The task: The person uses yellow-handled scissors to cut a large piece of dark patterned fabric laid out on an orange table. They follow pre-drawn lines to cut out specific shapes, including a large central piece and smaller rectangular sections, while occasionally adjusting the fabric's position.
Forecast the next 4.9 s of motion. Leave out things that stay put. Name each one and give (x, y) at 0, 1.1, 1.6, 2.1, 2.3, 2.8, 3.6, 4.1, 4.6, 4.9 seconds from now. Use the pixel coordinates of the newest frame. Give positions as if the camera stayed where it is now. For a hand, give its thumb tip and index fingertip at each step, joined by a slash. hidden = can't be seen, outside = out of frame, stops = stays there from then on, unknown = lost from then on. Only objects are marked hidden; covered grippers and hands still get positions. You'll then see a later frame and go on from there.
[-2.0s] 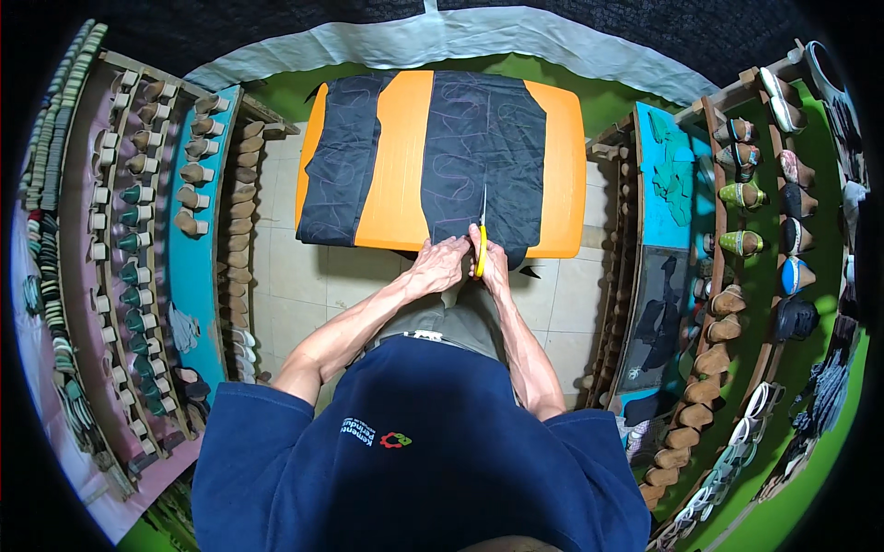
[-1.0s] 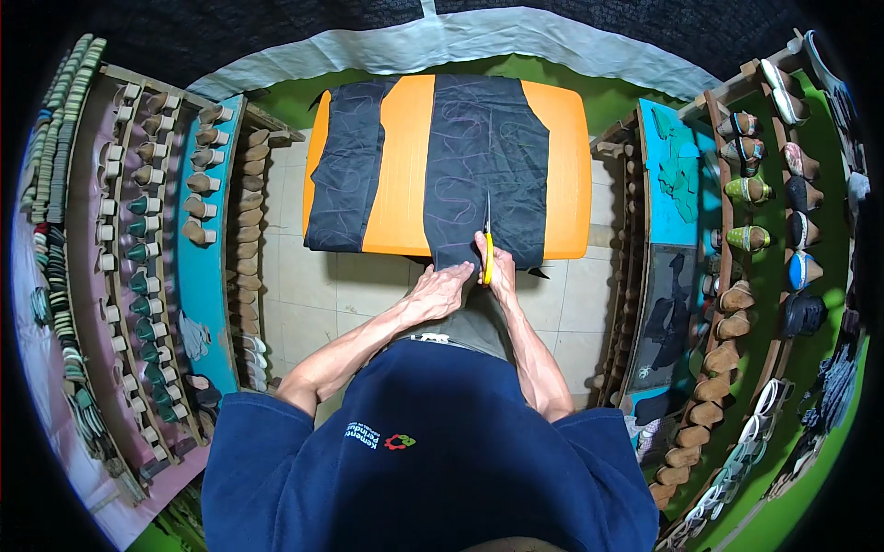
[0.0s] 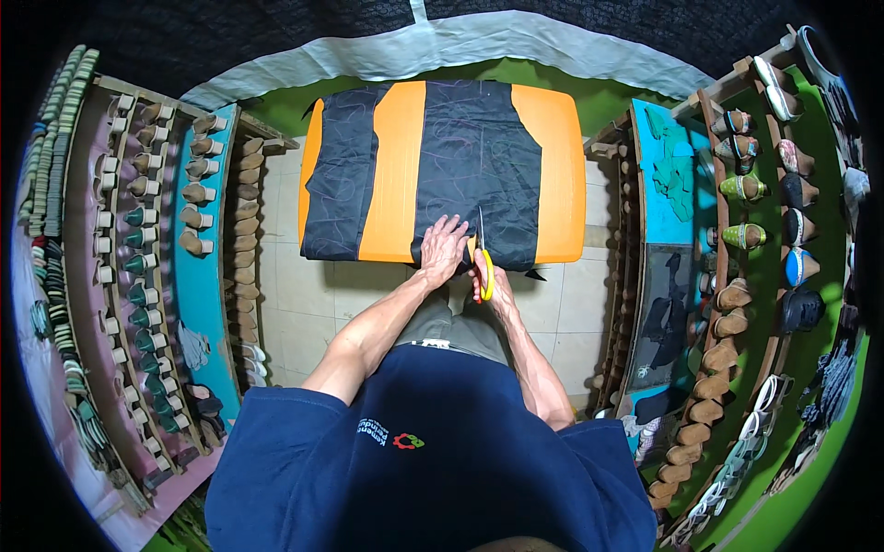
yellow-handled scissors: (482, 255) (483, 241) (483, 238) (480, 232) (481, 230) (478, 222) (479, 210) (486, 201) (498, 196) (505, 189)
left hand: (466, 241)/(465, 224) (459, 258)/(462, 243) (458, 266)/(460, 250) (454, 272)/(456, 257) unknown
right hand: (478, 251)/(473, 277) (474, 234)/(472, 260) (474, 228)/(477, 258) (471, 223)/(476, 252) (471, 221)/(475, 250) (470, 213)/(477, 244) (469, 200)/(477, 231) (479, 192)/(476, 223) (499, 184)/(493, 217) (504, 182)/(510, 212)

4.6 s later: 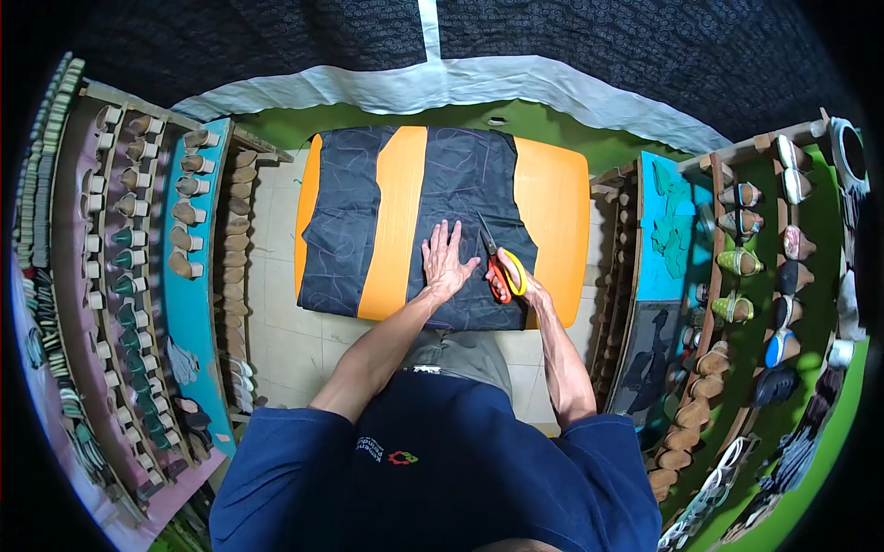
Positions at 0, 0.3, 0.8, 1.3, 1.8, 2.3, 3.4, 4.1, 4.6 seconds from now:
yellow-handled scissors: (497, 258) (506, 252) (488, 245) (480, 239) (459, 243) (465, 237) (469, 273) (470, 256) (473, 242)
large dark fabric with pink outlines: (467, 224) (468, 224) (467, 220) (476, 219) (466, 216) (467, 216) (449, 220) stops
left hand: (476, 261)/(459, 223) (475, 263)/(459, 224) (461, 249)/(457, 240) (454, 232)/(452, 226) (441, 238)/(450, 218) (438, 239)/(447, 228) (455, 256)/(461, 223) (457, 249)/(459, 220) (454, 247)/(458, 223)
right hand: (500, 248)/(491, 278) (505, 246)/(507, 274) (486, 244)/(486, 271) (474, 234)/(469, 261) (459, 233)/(443, 256) (462, 227)/(449, 250) (462, 268)/(457, 292) (461, 248)/(459, 274) (465, 235)/(462, 261)

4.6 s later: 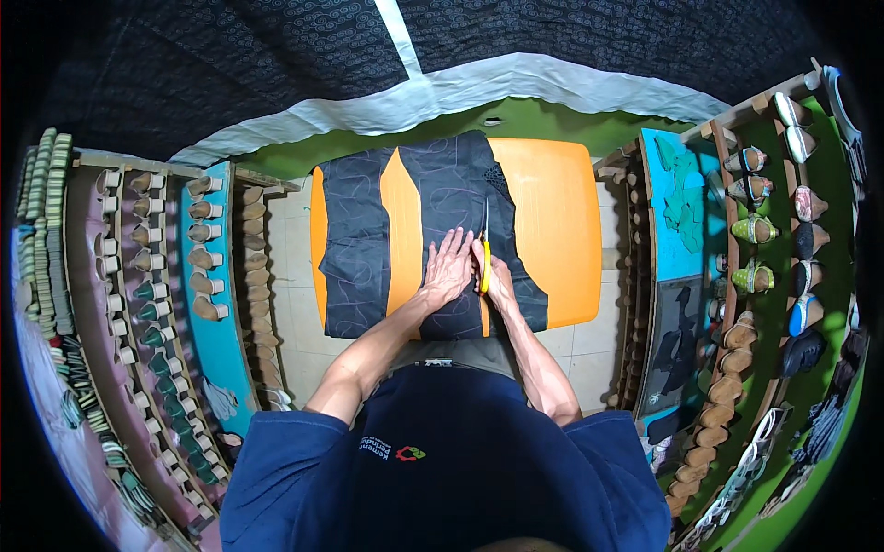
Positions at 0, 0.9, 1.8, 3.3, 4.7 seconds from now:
yellow-handled scissors: (485, 251) (499, 282) (518, 256) (488, 257) (466, 240)
left hand: (467, 259)/(468, 233) (488, 278)/(465, 233) (478, 269)/(475, 264) (444, 260)/(445, 232) (441, 256)/(444, 247)
right hand: (476, 246)/(477, 271) (495, 278)/(493, 302) (510, 260)/(527, 275) (478, 257)/(493, 279) (453, 236)/(463, 262)

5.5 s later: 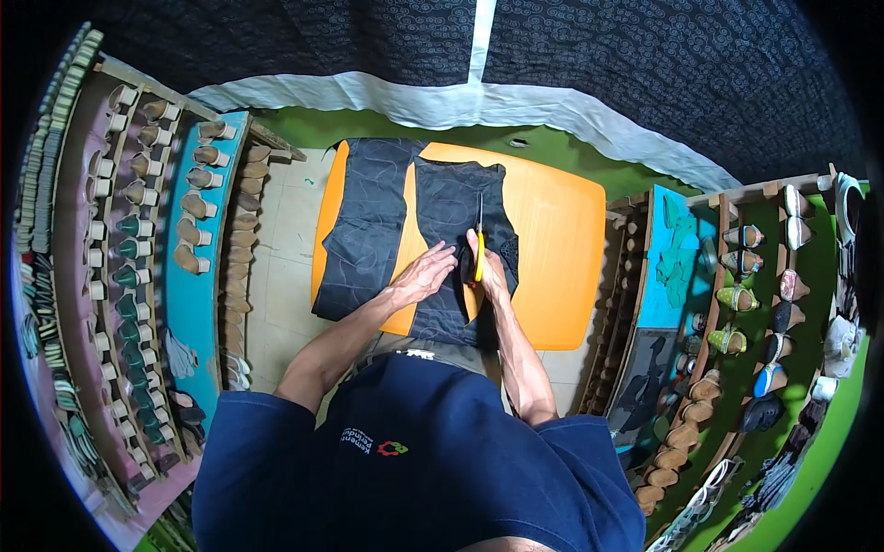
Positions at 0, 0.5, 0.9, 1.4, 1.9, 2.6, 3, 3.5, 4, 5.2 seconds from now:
yellow-handled scissors: (479, 241) (485, 246) (486, 239) (495, 238) (499, 231) (487, 217) (492, 202) (447, 114) (447, 48) (562, 269)
large dark fabric with pink outlines: (450, 241) (451, 245) (451, 247) (451, 250) (452, 251) (453, 251) (454, 259) (423, 223) (374, 202) (363, 218)
narrow dark fabric offcut: hidden hidden hidden hidden hidden hidden (499, 267) (499, 267) (499, 267) (526, 277)
left hand: (450, 270)/(454, 262) (471, 239)/(461, 209) (474, 259)/(463, 215) (472, 241)/(460, 203) unknown
right hand: (470, 235)/(473, 262) (480, 236)/(473, 264) (479, 229)/(477, 261) (488, 232)/(495, 260) (492, 227)/(501, 254) (479, 211)/(484, 238) (468, 219)/(477, 213) (413, 164)/(405, 131) (427, 75)/(448, 65) (518, 273)/(530, 266)

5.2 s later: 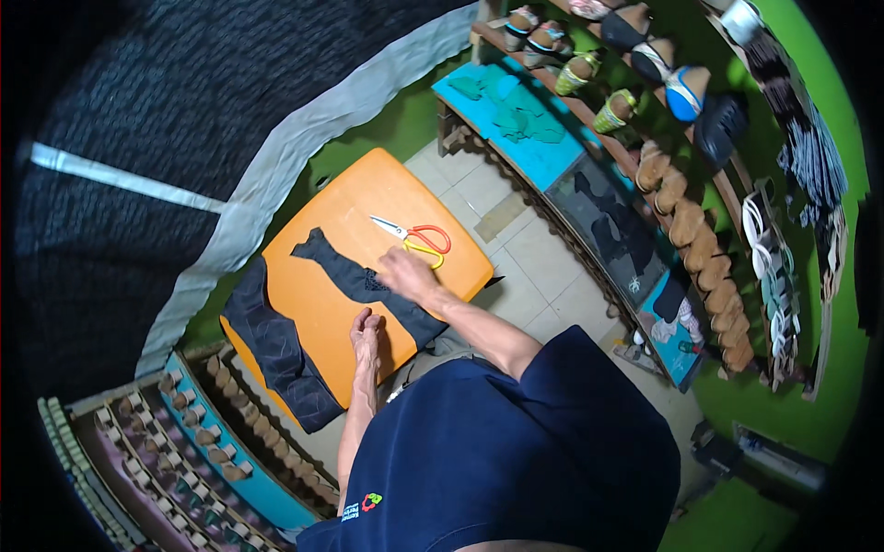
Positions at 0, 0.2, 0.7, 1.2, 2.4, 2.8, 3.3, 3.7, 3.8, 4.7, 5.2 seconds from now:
yellow-handled scissors: (414, 239) (414, 239) (414, 239) (414, 239) (414, 239) (414, 239) (414, 239) (414, 239) (414, 239) (414, 239) (428, 340)
narrow dark fabric offcut: (365, 284) (365, 282) (387, 317) (436, 369) hidden hidden hidden hidden hidden hidden hidden
long dark fabric strip with pale outlines: hidden hidden hidden hidden (647, 388) (675, 353) (580, 351) (426, 331) (396, 319) (351, 290) (349, 296)
left hand: (375, 317)/(367, 309) (379, 315)/(370, 307) (380, 313)/(376, 302) (440, 368)/(436, 357) (610, 412)/(612, 361) (635, 351)/(637, 331) (504, 433)/(507, 421) (350, 412)/(350, 398) (320, 398)/(317, 384) (357, 387)/(343, 384) (364, 388)/(345, 387)
right hand: (384, 277)/(387, 261) (381, 286)/(380, 273) (383, 318)/(386, 301) (443, 338)/(436, 320) (698, 352)/(686, 333) (727, 353)/(715, 333) (663, 217)/(663, 205) (549, 169)/(558, 164) (508, 155)/(519, 144) (437, 248)/(433, 224) (442, 344)/(450, 332)

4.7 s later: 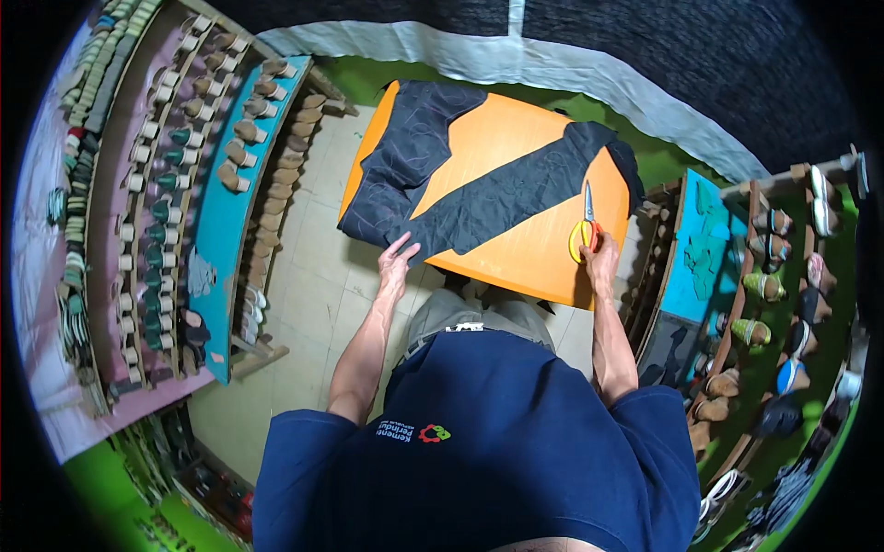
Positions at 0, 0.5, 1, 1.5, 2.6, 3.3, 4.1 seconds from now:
yellow-handled scissors: (587, 226) (520, 289) (459, 277) (457, 278) (423, 268) (441, 233) (591, 237)
long dark fabric strip with pale outlines: (508, 193) (506, 195) (495, 205) (496, 204) (483, 201) (500, 194) (495, 194)
small dark fabric rectangle: hidden hidden hidden hidden hidden (410, 264) (563, 242)
left hand: (419, 247)/(410, 231) (427, 254)/(410, 235) (417, 270)/(407, 250) (419, 274)/(410, 254) (394, 277)/(384, 257) (413, 282)/(408, 257) (426, 248)/(393, 217)
right hand: (584, 249)/(600, 235) (516, 302)/(526, 302) (454, 283)/(474, 304) (451, 284)/(473, 303) (416, 269)/(435, 296) (418, 261)/(431, 249) (577, 244)/(589, 253)

